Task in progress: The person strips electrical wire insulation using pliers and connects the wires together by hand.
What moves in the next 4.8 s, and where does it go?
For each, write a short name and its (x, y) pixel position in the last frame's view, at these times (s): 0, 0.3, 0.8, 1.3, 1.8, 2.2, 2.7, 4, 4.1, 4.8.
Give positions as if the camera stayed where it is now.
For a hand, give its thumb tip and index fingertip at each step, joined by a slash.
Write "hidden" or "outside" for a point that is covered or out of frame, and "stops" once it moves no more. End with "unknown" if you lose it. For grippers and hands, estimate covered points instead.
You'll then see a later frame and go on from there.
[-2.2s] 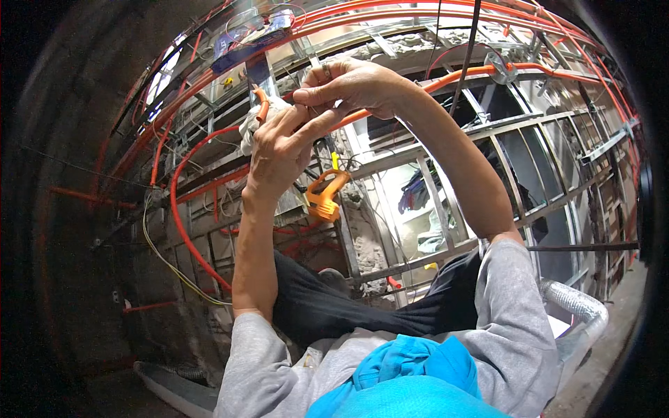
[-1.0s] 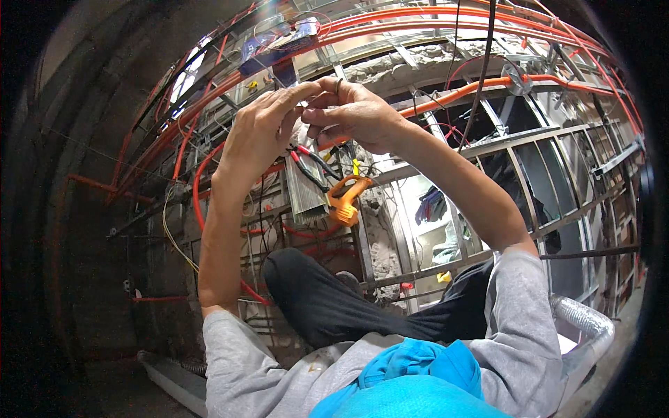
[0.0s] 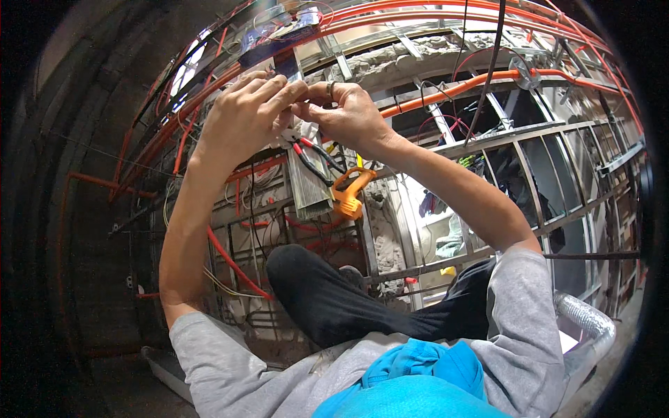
red and black pliers: (306, 150) (306, 150) (306, 150) (306, 150) (306, 150) (306, 150) (306, 150) (348, 115) (342, 121) (405, 220)
short thin dark wire piece: (292, 106) (290, 108) (290, 112) (297, 125) (305, 141) (324, 152) (335, 161) (351, 180) (360, 176) (378, 173)
left hand: (285, 111)/(304, 82) (281, 115)/(296, 87) (285, 120)/(288, 97) (286, 131)/(294, 116) (291, 145)/(302, 134) (318, 154)/(319, 145) (330, 159)/(327, 153) (354, 188)/(349, 180) (360, 184)/(354, 177) (373, 181)/(368, 174)
right hand: (298, 109)/(296, 104) (299, 113)/(295, 106) (299, 117)/(298, 108) (306, 128)/(306, 121) (316, 148)/(314, 142) (333, 156)/(330, 156) (352, 126)/(344, 125) (394, 132)/(378, 96) (424, 161)/(402, 116) (402, 255)/(401, 228)

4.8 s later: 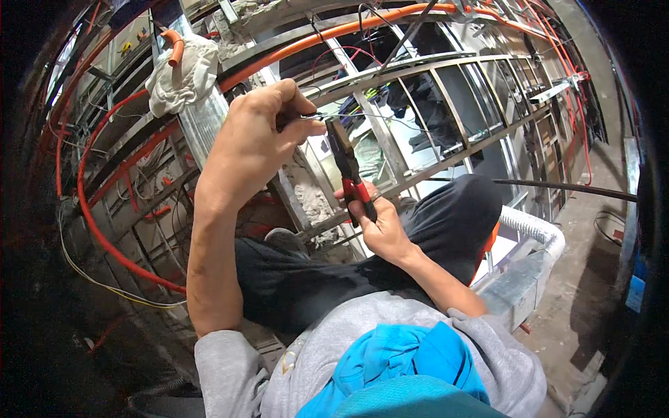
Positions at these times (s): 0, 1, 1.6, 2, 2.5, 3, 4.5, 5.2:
red and black pliers: (348, 167) (339, 167) (343, 166) (338, 169) (335, 169) (331, 167) (323, 165) (326, 162)
short thin dark wire piece: (318, 116) (315, 119) (330, 116) (327, 112) (325, 112) (314, 111) (304, 114) (307, 112)
left hand: (312, 128)/(303, 119) (312, 129)/(305, 118) (325, 119)/(315, 119) (327, 116)/(316, 118) (325, 115)/(315, 117) (312, 112)/(307, 118) (301, 115)/(297, 120) (299, 116)/(301, 116)
right hand: (352, 207)/(345, 177) (337, 201)/(340, 166) (345, 195)/(354, 156) (338, 198)/(350, 158) (338, 200)/(349, 159) (346, 198)/(353, 157) (330, 201)/(335, 163) (337, 197)/(336, 165)

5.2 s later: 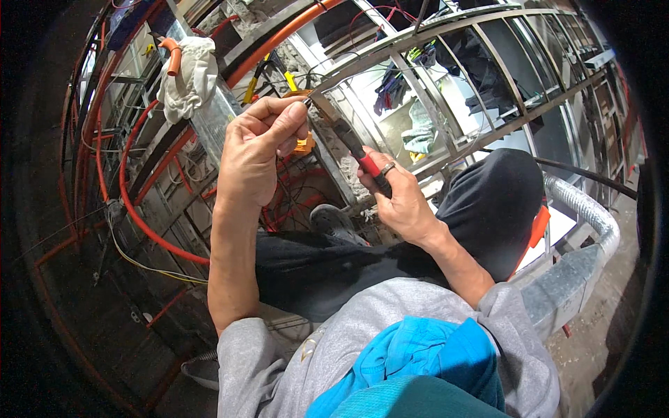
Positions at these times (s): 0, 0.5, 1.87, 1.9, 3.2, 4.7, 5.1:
red and black pliers: (352, 143) (363, 142) (370, 150) (371, 150) (385, 127) (345, 112) (350, 111)
short thin dark wire piece: (309, 99) (316, 103) (321, 109) (321, 109) (348, 86) (309, 110) (316, 107)
left hand: (299, 107)/(306, 104) (308, 110)/(312, 106) (324, 115)/(318, 113) (325, 115)/(319, 113) (345, 87)/(341, 99) (298, 114)/(296, 129) (301, 109)/(299, 127)
right hand: (366, 183)/(361, 148) (389, 184)/(367, 147) (403, 186)/(379, 146) (404, 186)/(380, 146) (389, 145)/(386, 125) (340, 115)/(330, 94) (350, 115)/(338, 95)

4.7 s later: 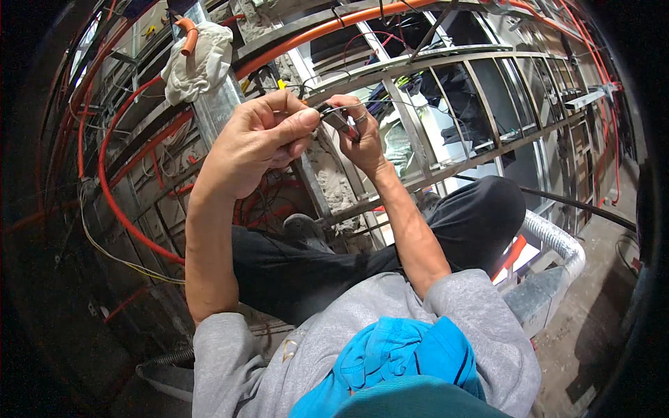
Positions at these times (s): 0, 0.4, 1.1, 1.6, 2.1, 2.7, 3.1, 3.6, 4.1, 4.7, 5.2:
red and black pliers: (342, 123) (347, 122) (356, 115) (363, 119) (368, 132) (363, 143) (372, 144) (473, 172) (144, 163) (94, 153) (115, 46)
short thin dark wire piece: (326, 111) (333, 109) (338, 103) (342, 109) (338, 92) (336, 97) (345, 101) (347, 114) (385, 165) hidden hidden
left hand: (317, 112)/(310, 126) (321, 108)/(313, 125) (331, 103)/(323, 118) (337, 110)/(325, 122) (333, 92)/(327, 103) (337, 101)/(329, 113) (350, 105)/(342, 117) (350, 122)/(342, 127) (374, 173)/(368, 164) (367, 162)/(365, 150) (376, 170)/(375, 163)
right hand: (336, 126)/(332, 104) (344, 127)/(339, 106) (352, 125)/(352, 106) (364, 122)/(364, 108) (369, 162)/(363, 132) (380, 184)/(367, 149) (389, 186)/(377, 168) (476, 243)/(459, 219) (235, 124)/(239, 82) (206, 96)/(208, 54) (174, 16)/(198, 4)

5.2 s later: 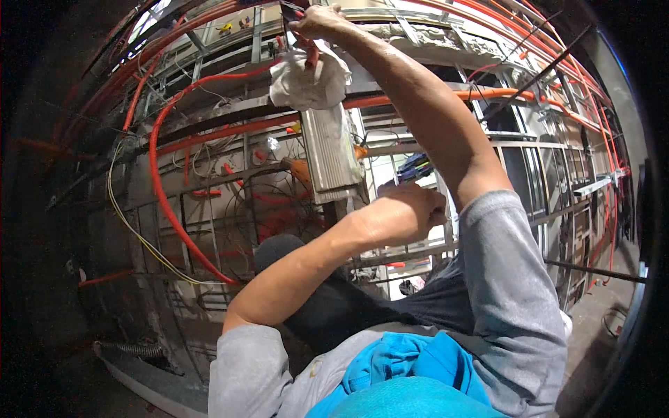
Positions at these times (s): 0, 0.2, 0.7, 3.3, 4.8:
long thin red wire: (481, 71) (481, 71) (481, 71) (481, 71) (398, 130)
left hand: (441, 218)/(437, 214) (421, 230)/(420, 223) (418, 223)/(419, 221) (443, 188)/(434, 182) (393, 104)/(389, 118)
right hand: (286, 27)/(306, 27) (281, 32)/(304, 24) (283, 20)/(304, 12) unknown

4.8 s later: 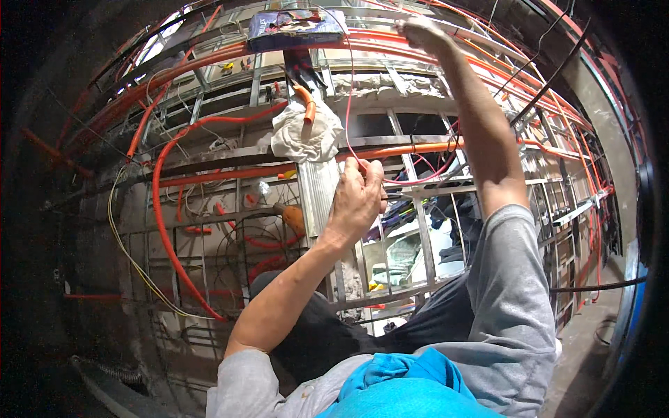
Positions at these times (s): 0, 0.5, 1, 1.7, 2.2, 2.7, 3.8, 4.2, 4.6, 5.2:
long thin red wire: (385, 180) (400, 181) (418, 179) (507, 184) (470, 203) (419, 217) (464, 263) (479, 272) (507, 285) (510, 284)
left hand: (380, 160)/(377, 172) (370, 155)/(367, 168) (382, 155)/(373, 165) (397, 168)/(378, 168) (399, 153)/(393, 171) (406, 176)/(403, 184) (407, 164)/(395, 174) (392, 151)/(386, 173) (393, 149)/(387, 170) (397, 146)/(386, 166)
right hand: (399, 29)/(401, 33) outside outside (567, 64)/(546, 41) (525, 118)/(505, 100) (439, 217)/(433, 211) (534, 103)/(495, 74) (584, 195)/(572, 133) (618, 268)/(632, 230) unknown

